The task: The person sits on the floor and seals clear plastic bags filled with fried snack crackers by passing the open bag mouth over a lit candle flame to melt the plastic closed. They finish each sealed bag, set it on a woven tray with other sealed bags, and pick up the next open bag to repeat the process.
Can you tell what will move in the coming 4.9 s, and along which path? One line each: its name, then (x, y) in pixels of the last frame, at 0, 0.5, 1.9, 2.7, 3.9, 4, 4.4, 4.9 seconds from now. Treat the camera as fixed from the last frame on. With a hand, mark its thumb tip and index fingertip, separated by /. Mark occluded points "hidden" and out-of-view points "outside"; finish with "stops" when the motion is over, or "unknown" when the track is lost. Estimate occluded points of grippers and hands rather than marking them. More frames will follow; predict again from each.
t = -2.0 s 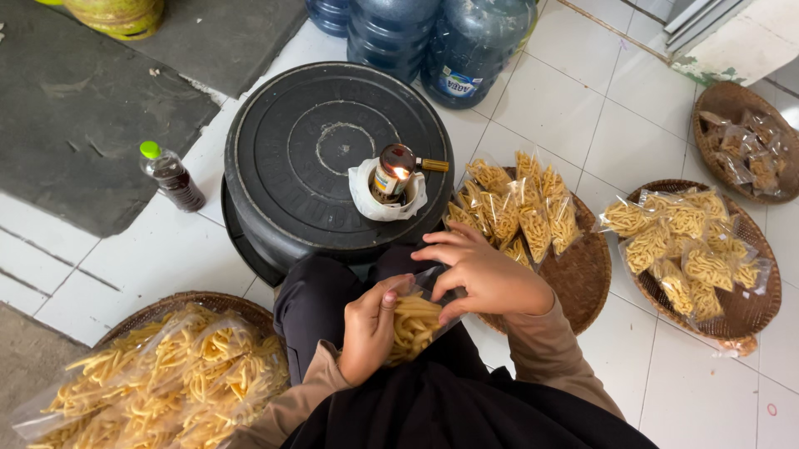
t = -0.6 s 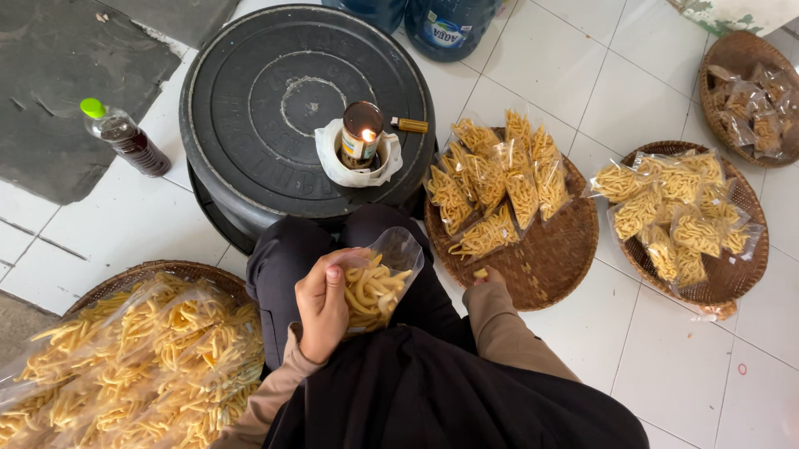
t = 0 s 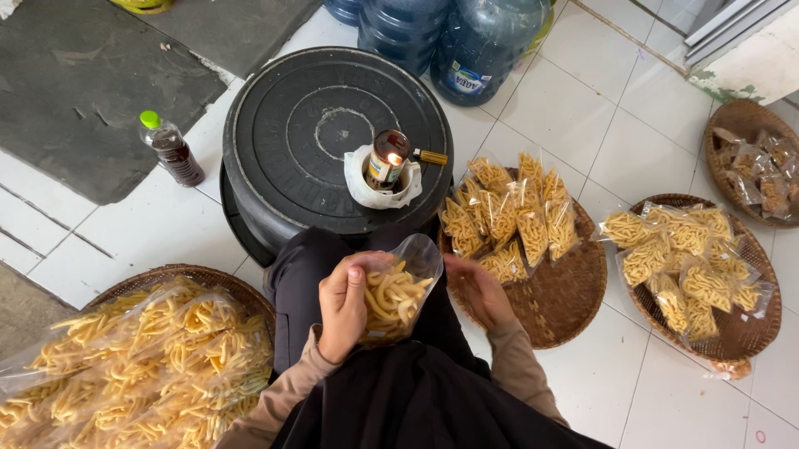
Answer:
left hand: (358, 264)/(381, 260) (341, 256)/(348, 245) (362, 275)/(363, 268) (397, 271)/(398, 267) (367, 282)/(364, 253) (363, 270)/(362, 243) (374, 291)/(368, 268) (395, 293)/(401, 279)
right hand: (472, 274)/(447, 259) (436, 234)/(426, 233) (434, 261)/(438, 258) (417, 271)/(410, 261) (436, 261)/(438, 261) (435, 261)/(437, 262) (435, 263)/(438, 266) (426, 278)/(420, 280)

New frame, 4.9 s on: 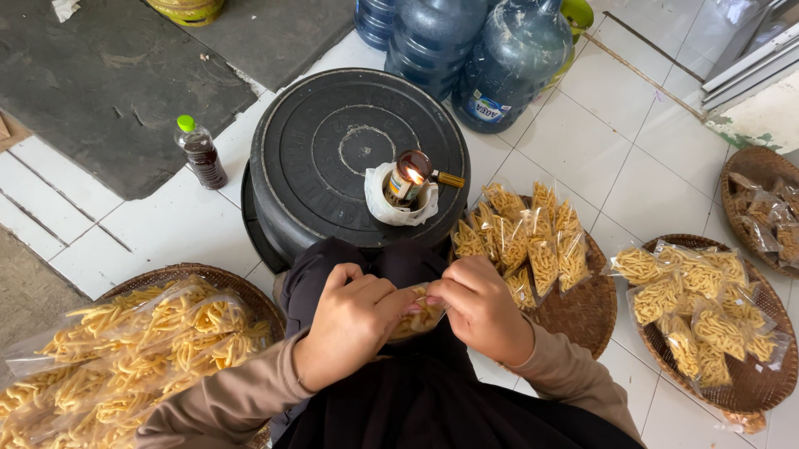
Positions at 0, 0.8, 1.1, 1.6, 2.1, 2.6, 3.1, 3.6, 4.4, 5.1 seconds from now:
clear plastic bag of crackers: (416, 314) (414, 330) (416, 311) (427, 290) (422, 287) (420, 285) (423, 281) stops
left hand: (407, 308)/(415, 295) (420, 330)/(411, 303) (418, 270)/(414, 267) (415, 232)/(414, 232) (404, 223)/(402, 226) (402, 217)/(398, 222) (404, 215)/(402, 222) (406, 214)/(404, 222) (404, 215)/(402, 221) (396, 219)/(396, 225)
right hand: (439, 296)/(434, 298) (433, 305)/(425, 304) (429, 262)/(439, 261) (447, 218)/(432, 227) (430, 218)/(426, 221) (428, 212)/(426, 217) (431, 208)/(429, 213) (435, 207)/(434, 211) (438, 205)/(436, 210) (431, 208)/(429, 212)

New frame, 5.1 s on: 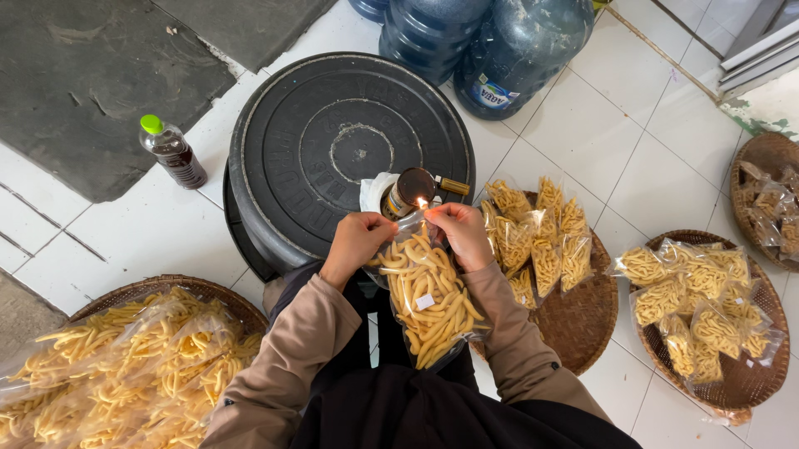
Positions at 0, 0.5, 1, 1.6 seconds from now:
right hand: (431, 212)/(430, 216) (437, 209)/(436, 213) (443, 205)/(443, 209) (449, 203)/(448, 206)

